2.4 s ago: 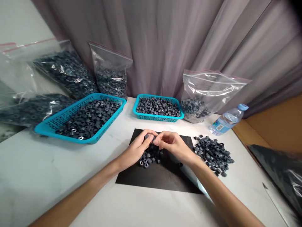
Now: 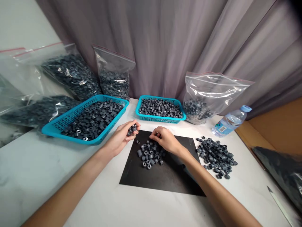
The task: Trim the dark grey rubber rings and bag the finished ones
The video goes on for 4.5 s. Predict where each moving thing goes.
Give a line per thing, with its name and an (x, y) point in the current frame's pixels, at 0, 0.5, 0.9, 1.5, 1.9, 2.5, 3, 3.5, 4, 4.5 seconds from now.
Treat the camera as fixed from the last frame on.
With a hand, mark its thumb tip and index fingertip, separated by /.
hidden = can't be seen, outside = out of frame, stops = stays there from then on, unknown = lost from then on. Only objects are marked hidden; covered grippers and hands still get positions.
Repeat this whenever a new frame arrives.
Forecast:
handful of dark grey rubber rings: (132, 130) (140, 136) (147, 141) (158, 150) (161, 153) (161, 151) (161, 152) (158, 159) (160, 160) (161, 159)
left hand: (140, 122)/(139, 126) (142, 136)/(137, 137) (142, 144)/(140, 142) (166, 153)/(165, 152) (168, 158)/(168, 154) (167, 153)/(170, 152) (168, 153)/(171, 151) (165, 151)/(170, 151) stops
right hand: (150, 137)/(152, 139) (149, 142)/(145, 141) (150, 136)/(149, 137) (171, 153)/(170, 153) (173, 152)/(170, 153) (177, 149)/(174, 150) (173, 150)/(172, 153) (171, 153)/(170, 157) (171, 155)/(170, 160) (176, 150)/(176, 152)

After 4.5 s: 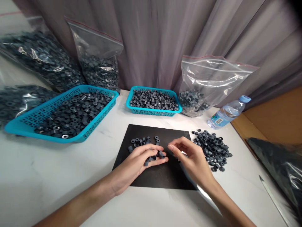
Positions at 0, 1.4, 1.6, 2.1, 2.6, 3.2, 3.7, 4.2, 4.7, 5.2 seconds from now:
handful of dark grey rubber rings: (153, 158) (153, 158) (154, 160) (146, 147) (147, 151) hidden hidden hidden hidden hidden
left hand: (158, 149)/(164, 149) (157, 149)/(163, 150) (158, 150)/(163, 150) (149, 133)/(157, 140) (152, 137)/(158, 144) (220, 49)/(212, 62) (216, 74)/(216, 71) (208, 71)/(206, 71) (212, 63)/(203, 67) (228, 48)/(216, 56)
right hand: (170, 147)/(170, 149) (169, 154)/(165, 151) (166, 155)/(163, 152) (157, 137)/(155, 135) (176, 139)/(174, 138) (191, 145)/(183, 144) (187, 146)/(180, 145) (183, 148)/(177, 149) (182, 148)/(176, 149) (185, 148)/(179, 148)

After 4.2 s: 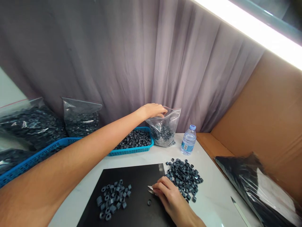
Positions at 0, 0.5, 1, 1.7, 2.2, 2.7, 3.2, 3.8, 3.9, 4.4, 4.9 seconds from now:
dark grey rubber ring: hidden hidden hidden (150, 194) (147, 192) (145, 190) (146, 191) (148, 192) (148, 192) (147, 192) (146, 173)
left hand: (164, 118)/(163, 118) (164, 114)/(161, 115) (165, 108)/(162, 111) (151, 197)/(153, 195) (149, 196)/(149, 188) (147, 190)/(148, 188) (144, 186)/(153, 187) (142, 182)/(154, 186) (142, 183)/(153, 186) (140, 182)/(151, 185) (151, 173)/(155, 171)
right hand: (156, 190)/(152, 192) (156, 190)/(151, 192) (157, 189)/(152, 190) (154, 192)/(154, 193) (155, 196)/(156, 193) (156, 197)/(155, 191) (158, 196)/(154, 192) (156, 196)/(153, 191) (156, 196)/(153, 191) (165, 183)/(162, 184) (162, 182)/(160, 185)

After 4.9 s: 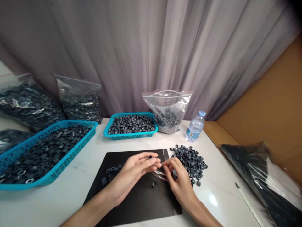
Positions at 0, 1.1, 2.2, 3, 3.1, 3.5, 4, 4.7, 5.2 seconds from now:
handful of dark grey rubber rings: hidden hidden hidden (135, 181) (135, 184) (134, 185) (123, 188) stops
left hand: (156, 158)/(159, 155) (170, 90)/(170, 92) (121, 164)/(123, 168) (126, 174)/(135, 177) (128, 177)/(135, 178) (134, 185)/(133, 184) (134, 185)/(138, 180) (131, 185)/(139, 180) (134, 187)/(139, 181)
right hand: (166, 166)/(163, 169) (164, 168)/(160, 171) (138, 182)/(135, 180) (137, 183)/(139, 181) (136, 187)/(137, 184) (138, 183)/(138, 183) (139, 179)/(140, 180) (134, 187)/(135, 187) (134, 186)/(135, 188)

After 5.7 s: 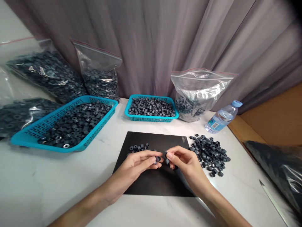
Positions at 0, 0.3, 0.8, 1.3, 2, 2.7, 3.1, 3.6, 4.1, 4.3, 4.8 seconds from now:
handful of dark grey rubber rings: (157, 160) (154, 162) (149, 163) (152, 163) (152, 163) (154, 168) (158, 169) (150, 161) (145, 150) stops
left hand: (157, 156)/(163, 154) (155, 153)/(162, 157) (160, 161)/(160, 161) (153, 154)/(162, 158) (162, 166)/(163, 159) (164, 170)/(166, 164) (160, 161)/(165, 162) (153, 150)/(157, 153) (147, 142)/(151, 144) (147, 144)/(151, 145) (148, 146)/(151, 149)
right hand: (168, 154)/(166, 156) (166, 156)/(164, 158) (162, 161)/(159, 165) (164, 159)/(163, 165) (164, 162)/(163, 162) (168, 167)/(160, 166) (168, 165)/(162, 157) (163, 163)/(157, 150) (158, 161)/(150, 160) (160, 160)/(157, 162) (155, 170)/(147, 162)

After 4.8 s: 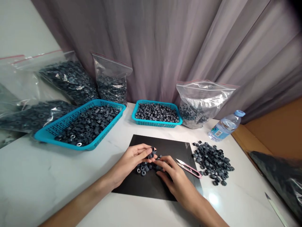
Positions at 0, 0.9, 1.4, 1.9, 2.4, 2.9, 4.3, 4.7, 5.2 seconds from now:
handful of dark grey rubber rings: (151, 153) (150, 152) (154, 156) (159, 148) (210, 69) hidden hidden hidden hidden
dark grey rubber ring: hidden (169, 165) (167, 165) hidden hidden hidden (169, 158) (169, 159) (167, 163)
left hand: (154, 148)/(157, 151) (152, 146)/(156, 150) (156, 150)/(159, 155) (161, 143)/(163, 147) (212, 67)/(211, 72) (206, 85)/(207, 86) (166, 157)/(166, 153) (165, 155)/(169, 157) (163, 155)/(167, 154)
right hand: (159, 172)/(152, 164) (172, 165)/(174, 169) (171, 166)/(170, 166) (165, 167)/(161, 169) (161, 164)/(159, 164) (158, 162)/(157, 163) (174, 161)/(171, 160) (174, 164)/(172, 161) (173, 165)/(167, 162)

